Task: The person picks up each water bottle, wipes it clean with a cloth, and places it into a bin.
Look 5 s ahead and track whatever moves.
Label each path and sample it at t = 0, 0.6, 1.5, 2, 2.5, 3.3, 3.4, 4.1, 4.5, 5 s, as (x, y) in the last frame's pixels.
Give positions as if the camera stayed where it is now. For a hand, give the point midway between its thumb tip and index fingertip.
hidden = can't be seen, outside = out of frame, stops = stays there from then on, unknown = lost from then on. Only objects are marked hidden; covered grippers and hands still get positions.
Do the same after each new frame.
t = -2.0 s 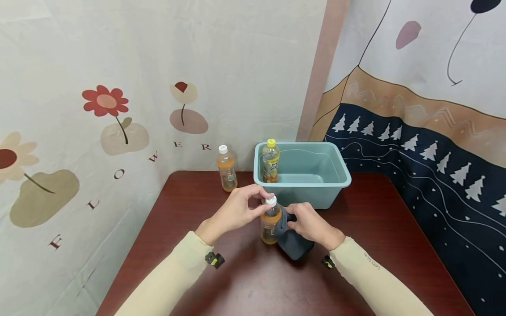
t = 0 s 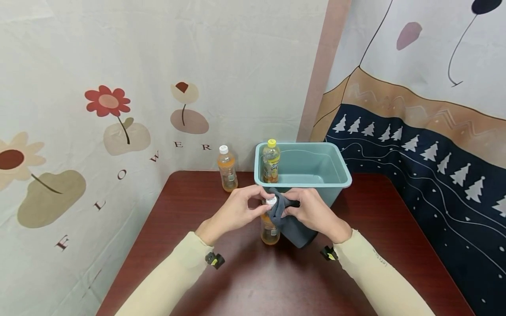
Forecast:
dark gray cloth: (292, 225) (292, 225) (293, 233) (293, 247) (292, 240) (291, 226) (292, 226) (299, 220) (298, 221) (289, 223)
right hand: (271, 208) (271, 208) (275, 217) (279, 232) (276, 221) (272, 208) (272, 208) (285, 202) (282, 200) (273, 207)

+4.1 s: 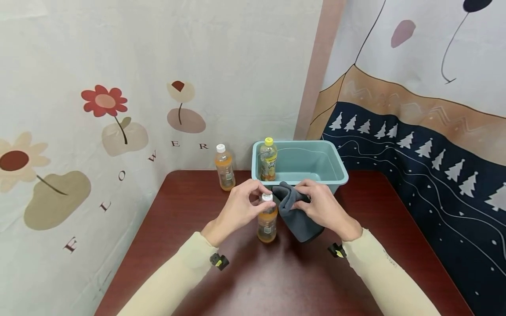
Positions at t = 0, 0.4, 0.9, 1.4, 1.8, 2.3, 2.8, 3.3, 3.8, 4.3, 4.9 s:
dark gray cloth: (296, 217) (296, 218) (287, 221) (290, 238) (290, 245) (290, 242) (289, 225) (287, 224) (290, 231) (290, 247) (291, 232)
right hand: (283, 200) (280, 198) (270, 205) (275, 220) (276, 231) (274, 223) (269, 206) (268, 206) (273, 214) (274, 230) (274, 212)

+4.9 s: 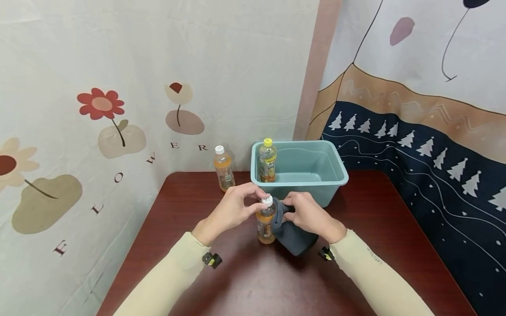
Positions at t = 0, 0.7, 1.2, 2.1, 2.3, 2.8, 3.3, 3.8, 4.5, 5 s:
dark gray cloth: (291, 233) (288, 227) (290, 236) (290, 250) (291, 246) (290, 232) (288, 228) (288, 230) (291, 248) (291, 248)
right hand: (273, 214) (269, 209) (274, 218) (273, 229) (273, 224) (272, 212) (268, 208) (271, 211) (273, 229) (273, 226)

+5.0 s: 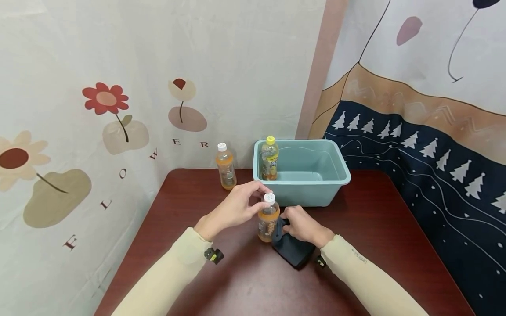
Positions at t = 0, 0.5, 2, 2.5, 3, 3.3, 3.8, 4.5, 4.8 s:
white-capped bottle of amber tea: (268, 220) (267, 220) (270, 215) (269, 167) (286, 140) (289, 149) (287, 161) stops
dark gray cloth: (292, 247) (292, 231) (306, 228) (319, 231) (324, 232) (327, 232) (331, 233) (329, 236) (329, 238)
left hand: (263, 201) (262, 202) (261, 190) (251, 135) (280, 116) (289, 126) (284, 141) (278, 139) (254, 130)
right hand: (274, 225) (274, 210) (292, 211) (305, 214) (311, 215) (314, 214) (319, 217) stops

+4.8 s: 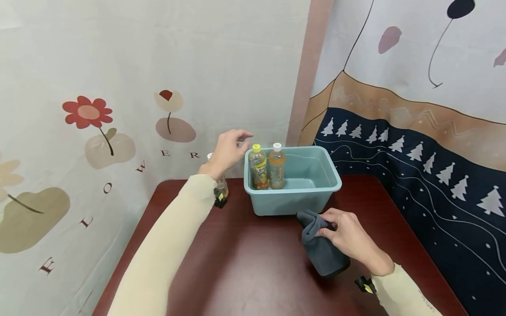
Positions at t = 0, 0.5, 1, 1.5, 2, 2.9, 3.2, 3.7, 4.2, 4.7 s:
white-capped bottle of amber tea: (221, 185) (214, 180) (213, 184) (222, 200) (232, 216) (254, 237) (252, 242) (259, 236) (263, 235) (264, 236)
dark gray cloth: (322, 246) (320, 247) (320, 249) (318, 245) (310, 243) (282, 231) (277, 232) (285, 244) (286, 257) (287, 254)
left hand: (243, 139) (208, 154) (207, 160) (216, 176) (230, 192) (256, 213) stops
right hand: (308, 228) (306, 229) (306, 231) (306, 228) (297, 226) (269, 215) (263, 220) (269, 228) (271, 240) (270, 231)

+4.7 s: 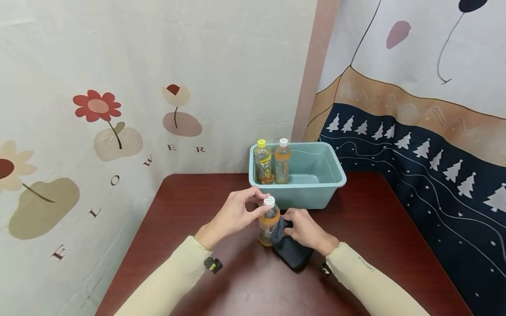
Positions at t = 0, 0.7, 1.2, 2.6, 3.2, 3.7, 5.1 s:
dark gray cloth: (290, 248) (288, 229) (288, 230) (291, 247) (293, 236) (289, 230) (290, 246)
right hand: (274, 226) (268, 211) (270, 213) (274, 229) (275, 215) (270, 210) (272, 228)

